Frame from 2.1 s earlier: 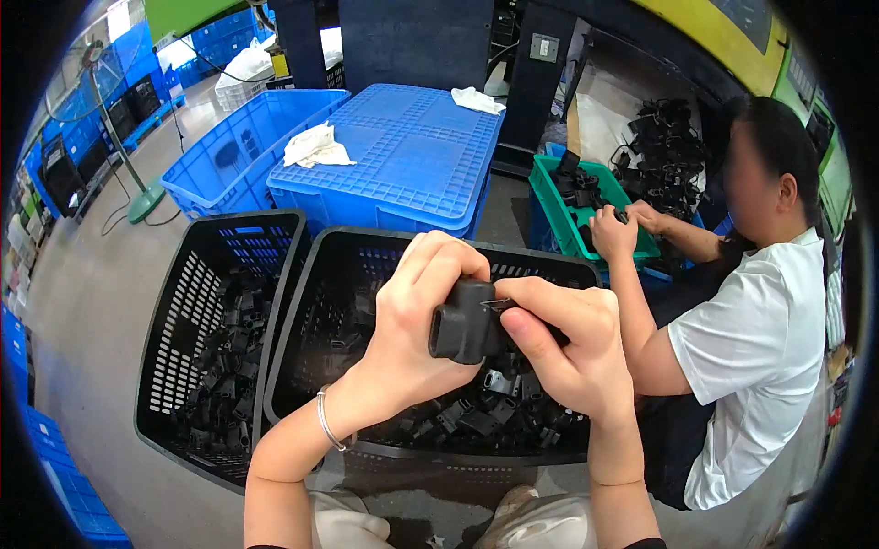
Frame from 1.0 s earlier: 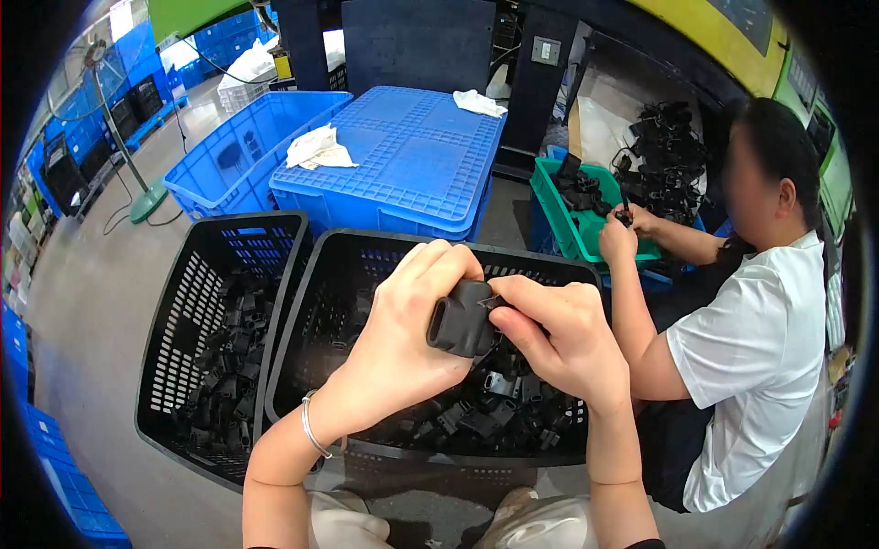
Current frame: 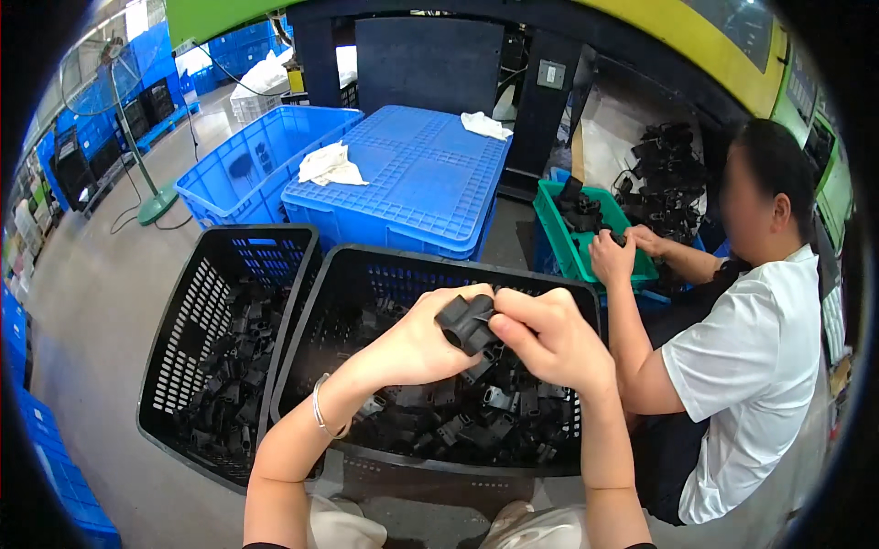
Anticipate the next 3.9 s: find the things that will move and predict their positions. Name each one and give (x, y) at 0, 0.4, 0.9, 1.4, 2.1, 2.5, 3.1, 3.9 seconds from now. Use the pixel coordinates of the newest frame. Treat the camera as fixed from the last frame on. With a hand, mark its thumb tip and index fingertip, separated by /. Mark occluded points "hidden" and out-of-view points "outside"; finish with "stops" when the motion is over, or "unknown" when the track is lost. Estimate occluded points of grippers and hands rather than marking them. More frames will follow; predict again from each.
red-handled trimming knife: (493, 314) (493, 285) (480, 306) (472, 354) (506, 418) (520, 446) (525, 444) (517, 240)
black plastic housing: (467, 323) (466, 315) (444, 303) hidden hidden hidden hidden hidden
black plastic housing: hidden hidden hidden hidden hidden (210, 312) (400, 159) (457, 217)
left hand: (480, 351)/(481, 326) (480, 325)/(478, 296) (444, 311)/(442, 283) (362, 336)/(358, 310) (212, 366)/(214, 355) (206, 306)/(207, 289) (404, 188)/(401, 119) (427, 187)/(461, 186)
right hand: (491, 324)/(484, 312) (484, 292)/(495, 321) (466, 327)/(463, 306) (463, 371)/(468, 363) (521, 457)/(519, 456) (524, 453)/(518, 445) (526, 449)/(522, 442) (448, 255)/(480, 189)

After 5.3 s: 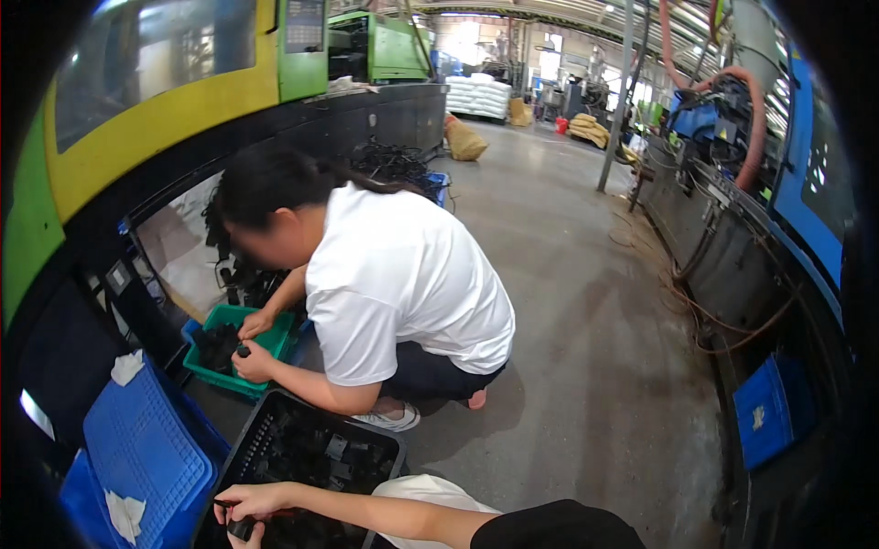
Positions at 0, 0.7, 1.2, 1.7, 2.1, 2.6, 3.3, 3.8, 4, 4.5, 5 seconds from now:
red-handled trimming knife: (224, 505) (230, 518) (232, 515) (231, 519) (237, 527) (231, 520) (275, 519) (269, 481) (265, 495) (244, 501) (246, 496)
left hand: (259, 522)/(232, 497) (238, 525)/(216, 519) (238, 524)/(218, 515) (240, 529)/(225, 521) (242, 528)/(225, 520) (238, 529)/(221, 522) (254, 523)/(227, 510) outside/(228, 540) outside outside outside
right hand: (236, 520)/(227, 521) (233, 521)/(231, 518) (233, 519)/(233, 515) (234, 525)/(234, 521) (238, 526)/(236, 522) (234, 525)/(235, 521) (227, 504)/(250, 507) (238, 474)/(245, 479) (237, 492)/(246, 497) (247, 509)/(256, 510) (250, 507)/(257, 504)

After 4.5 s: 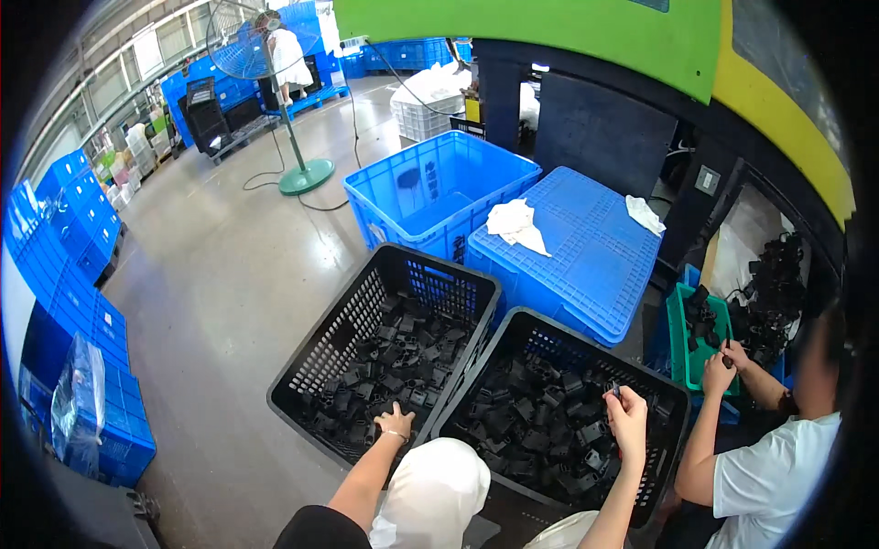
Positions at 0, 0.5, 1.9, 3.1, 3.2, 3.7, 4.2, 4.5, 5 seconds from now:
red-handled trimming knife: (615, 394) (622, 397) (639, 418) (634, 420) (634, 428) (640, 410) (639, 412) (634, 395) (635, 394)
black plastic housing: hidden (393, 375) (610, 391) (601, 415) (601, 417) (614, 416) (608, 405) (620, 386) (620, 388)
left hand: (405, 424)/(407, 413) (395, 399)/(372, 385) (603, 407)/(618, 361) (606, 425)/(619, 403) (606, 426)/(620, 404) (616, 437)/(624, 395) (615, 418)/(611, 392) (624, 390)/(619, 364) (627, 402)/(617, 367)
right hand: (607, 397)/(606, 405) (612, 401)/(613, 407) (646, 399)/(634, 388) (618, 424)/(620, 419) (609, 423)/(617, 423) (630, 398)/(620, 421) (636, 399)/(624, 404) (634, 401)/(640, 377) (635, 401)/(645, 374)

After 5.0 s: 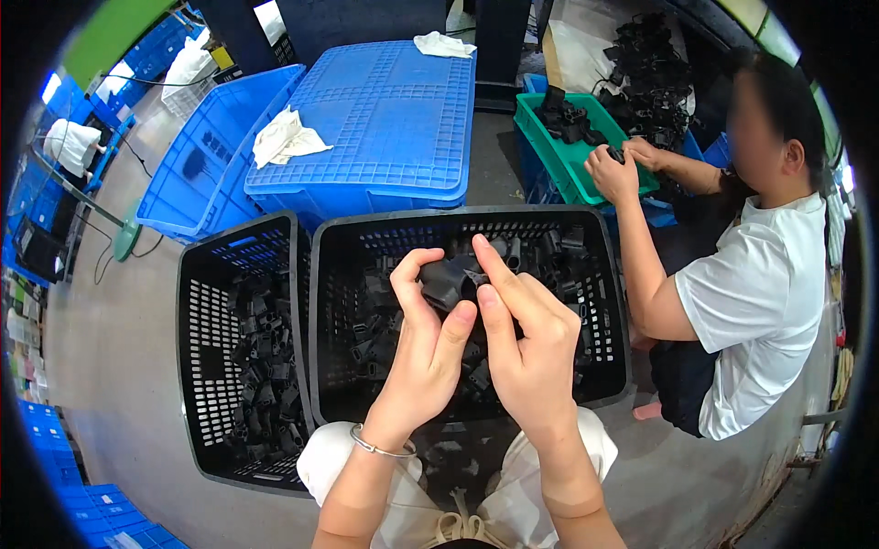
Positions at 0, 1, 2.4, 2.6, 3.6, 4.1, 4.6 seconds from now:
red-handled trimming knife: (481, 281) (471, 287) (471, 291) (487, 294) (530, 301) (481, 291) (499, 308)
black plastic housing: (450, 283) (443, 284) (447, 282) (478, 294) hidden hidden hidden
left hand: (471, 303)/(432, 249) (470, 303)/(428, 250) (465, 296)/(431, 255) (491, 303)/(470, 268) (266, 334)/(260, 323) (315, 394)/(299, 383) (298, 384)/(242, 331)
right hand: (488, 291)/(482, 241) (479, 294)/(465, 243) (472, 297)/(460, 254) (488, 288)/(487, 282) (494, 274)/(489, 269) (466, 301)/(466, 295) (466, 284)/(453, 272)

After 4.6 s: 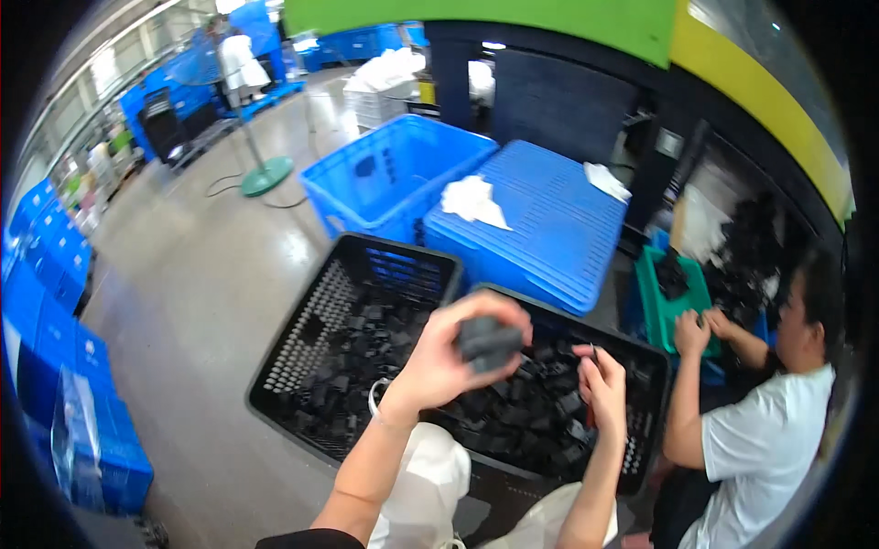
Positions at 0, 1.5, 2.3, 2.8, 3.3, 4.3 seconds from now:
red-handled trimming knife: (592, 384) (592, 369) (591, 369) (589, 370) (596, 364) (597, 362)
black plastic housing: (488, 342) (572, 372) (570, 372) (569, 373) (572, 369) (583, 356)
left hand: (523, 363)/(519, 323) (569, 370)/(582, 350) (569, 375)/(581, 352) (566, 373)/(580, 353) (576, 386)/(584, 352) (590, 382)/(572, 331)
right hand: (580, 362)/(573, 353) (589, 374)/(590, 367) (589, 373)/(586, 371) (587, 376)/(587, 369) (594, 367)/(584, 378) (597, 365)/(605, 335)

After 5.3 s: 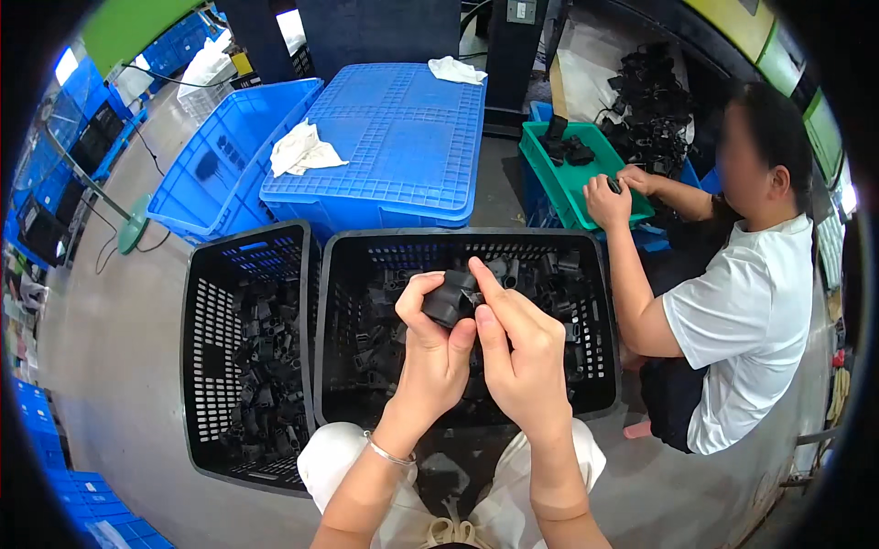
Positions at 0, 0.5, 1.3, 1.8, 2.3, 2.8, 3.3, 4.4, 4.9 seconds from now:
red-handled trimming knife: (475, 299) (475, 302) (475, 297) (471, 298) (473, 295) (473, 295) (495, 301) (497, 346) (461, 368)
black plastic housing: (450, 299) (453, 297) (450, 297) (449, 295) (447, 296) (451, 297) (456, 297) (465, 326) hidden
left hand: (474, 323)/(431, 277) (479, 322)/(433, 273) (476, 323)/(435, 273) (473, 316)/(433, 271) (468, 313)/(436, 270) (471, 311)/(437, 272) (456, 308)/(440, 271) (473, 341)/(458, 312) (322, 422)/(314, 420)
right hand: (482, 310)/(474, 262) (477, 312)/(474, 261) (475, 309)/(474, 263) (471, 309)/(473, 265) (475, 303)/(473, 270) (474, 305)/(474, 269) (472, 308)/(473, 281) (505, 349)/(493, 350) (465, 385)/(449, 387)

